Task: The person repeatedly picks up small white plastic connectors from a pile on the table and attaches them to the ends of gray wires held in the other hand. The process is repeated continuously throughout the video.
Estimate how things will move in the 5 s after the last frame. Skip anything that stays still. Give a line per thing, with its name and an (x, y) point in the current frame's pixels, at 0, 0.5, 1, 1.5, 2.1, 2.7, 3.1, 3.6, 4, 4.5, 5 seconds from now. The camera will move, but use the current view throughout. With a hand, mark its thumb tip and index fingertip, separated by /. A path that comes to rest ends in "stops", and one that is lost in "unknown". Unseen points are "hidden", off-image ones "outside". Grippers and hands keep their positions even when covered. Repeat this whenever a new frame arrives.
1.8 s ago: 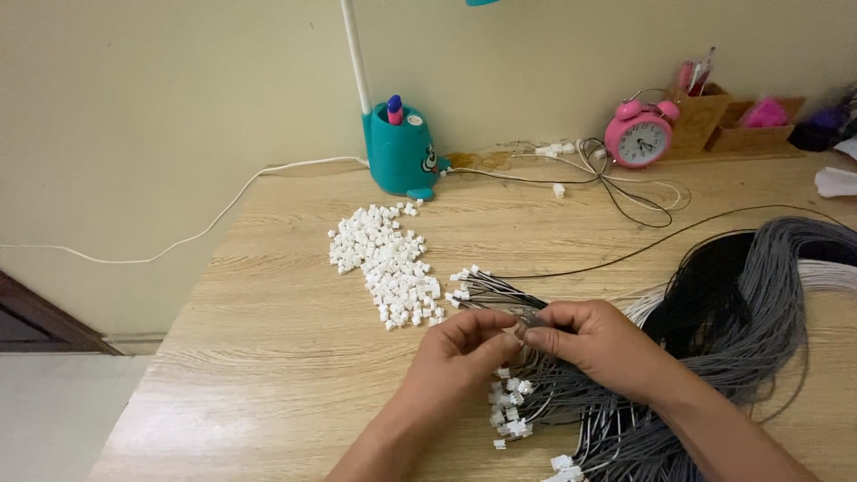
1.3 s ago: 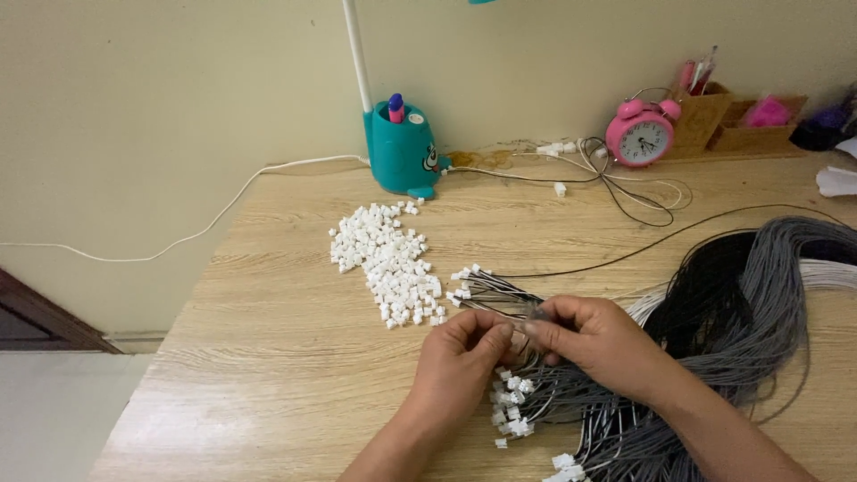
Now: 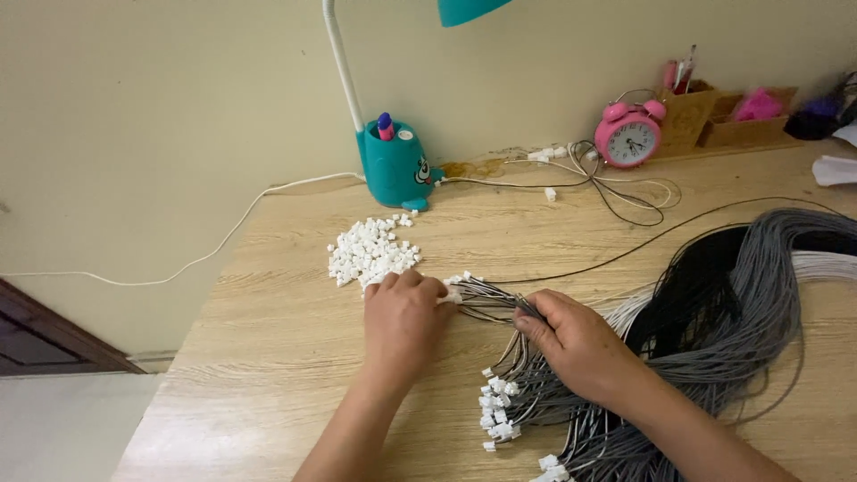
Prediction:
bundle of gray, black and white wires: (525, 307) (525, 311) (523, 311) (524, 310) (526, 312) (522, 311) (525, 313) (525, 314) (523, 318) (523, 319) (528, 326)
left hand: (452, 300)/(444, 296) (446, 304)/(432, 306) (447, 296)/(439, 298) (440, 294)/(447, 299) (459, 315)/(457, 318) (478, 325)/(490, 319) (483, 329)/(493, 324) stops

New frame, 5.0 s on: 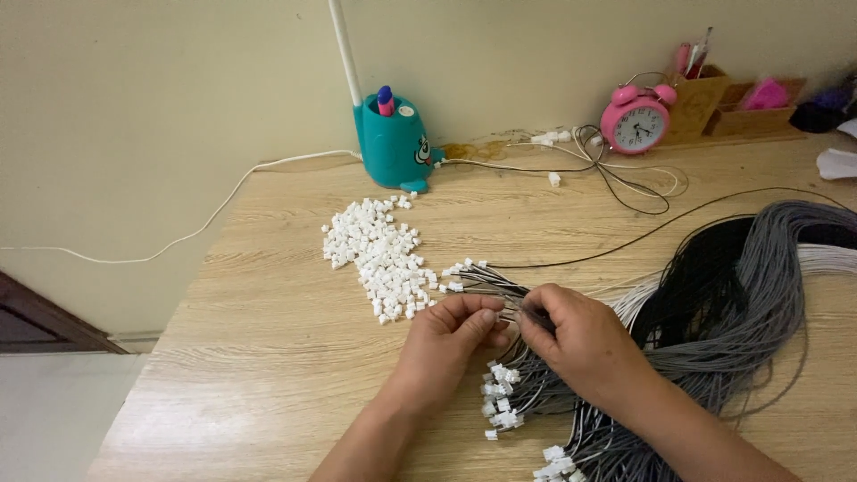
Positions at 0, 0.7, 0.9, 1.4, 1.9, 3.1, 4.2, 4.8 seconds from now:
left hand: (492, 314)/(501, 308) (495, 318)/(506, 309) (498, 320)/(506, 312) (497, 325)/(504, 324) (499, 315)/(505, 310) (456, 291)/(450, 292) (483, 308)/(485, 302) (488, 312)/(484, 302)
right hand: (522, 322)/(527, 318) (519, 324)/(526, 319) (517, 326)/(523, 324) (511, 325)/(516, 336) (516, 325)/(505, 319) (513, 314)/(518, 336) (521, 308)/(526, 320) (520, 314)/(531, 325)

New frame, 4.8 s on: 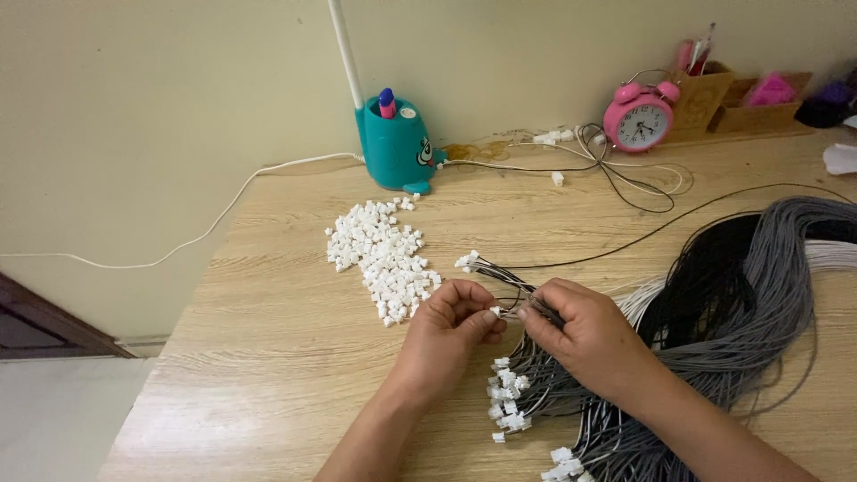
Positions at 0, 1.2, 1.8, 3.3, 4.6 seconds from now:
left hand: (492, 313)/(488, 303) (497, 318)/(499, 307) (499, 311)/(507, 305) (499, 317)/(502, 308) (503, 322)/(506, 313)

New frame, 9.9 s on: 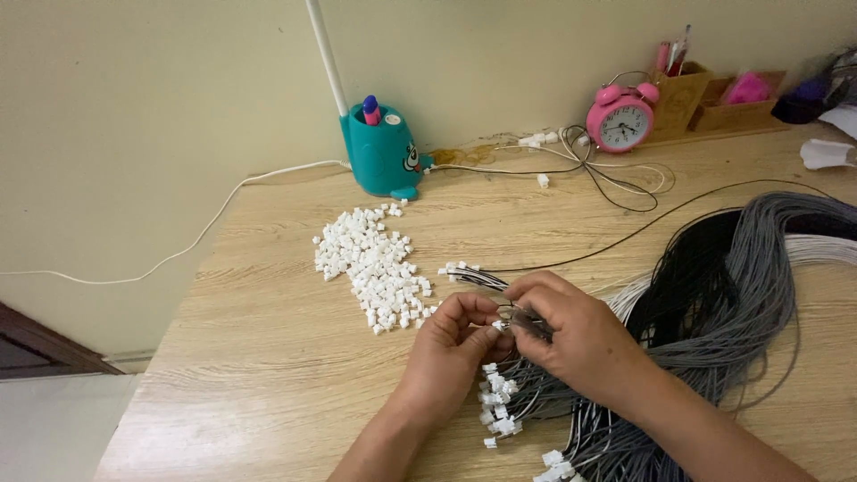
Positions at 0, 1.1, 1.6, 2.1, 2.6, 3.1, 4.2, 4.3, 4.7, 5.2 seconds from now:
bundle of gray, black and white wires: (530, 321) (531, 318) (527, 317) (521, 312) (520, 317) (524, 309) (525, 306) (525, 302) (527, 298) (528, 307)
left hand: (495, 329)/(494, 313) (498, 331)/(495, 316) (498, 331)/(492, 316) (503, 322)/(509, 311) (503, 319)/(506, 324) (446, 303)/(452, 291) (444, 303)/(449, 298) (450, 301)/(456, 298) (488, 318)/(486, 310) (481, 312)/(490, 306)
right hand: (519, 332)/(521, 328) (515, 325)/(524, 330) (508, 327)/(517, 334) (512, 329)/(511, 335) (508, 340)/(502, 336) (514, 324)/(517, 330) (516, 317)/(521, 330) (516, 314)/(516, 323) (520, 310)/(510, 309) (513, 318)/(524, 330)

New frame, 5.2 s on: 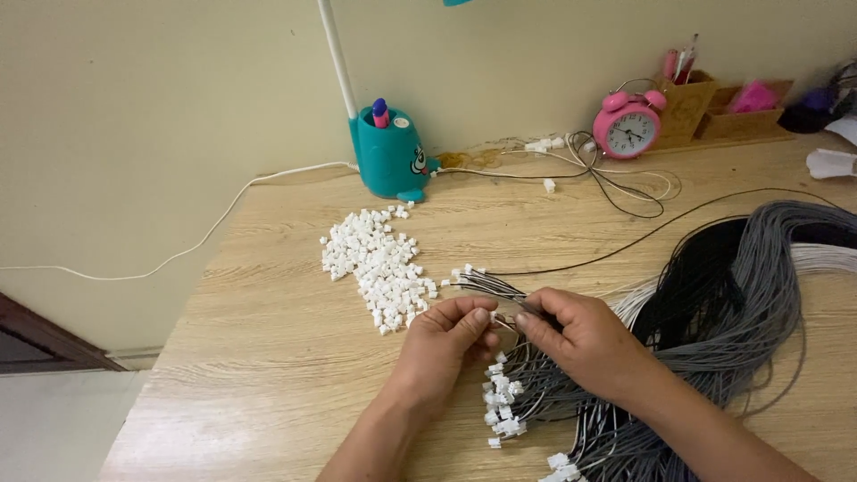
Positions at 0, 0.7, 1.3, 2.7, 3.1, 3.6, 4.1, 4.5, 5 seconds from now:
left hand: (486, 314)/(495, 308) (498, 318)/(503, 319) (489, 317)/(496, 308) (509, 323)/(512, 326) (506, 321)/(510, 331) (504, 319)/(509, 327) (485, 312)/(495, 305) (452, 320)/(457, 309) (480, 320)/(483, 307)
right hand: (517, 320)/(528, 332) (518, 323)/(530, 328) (515, 326)/(523, 331) (516, 337)/(509, 338) (519, 322)/(525, 339) (525, 313)/(531, 331) (516, 325)/(517, 329) (518, 329)/(524, 336) (519, 322)/(512, 320)

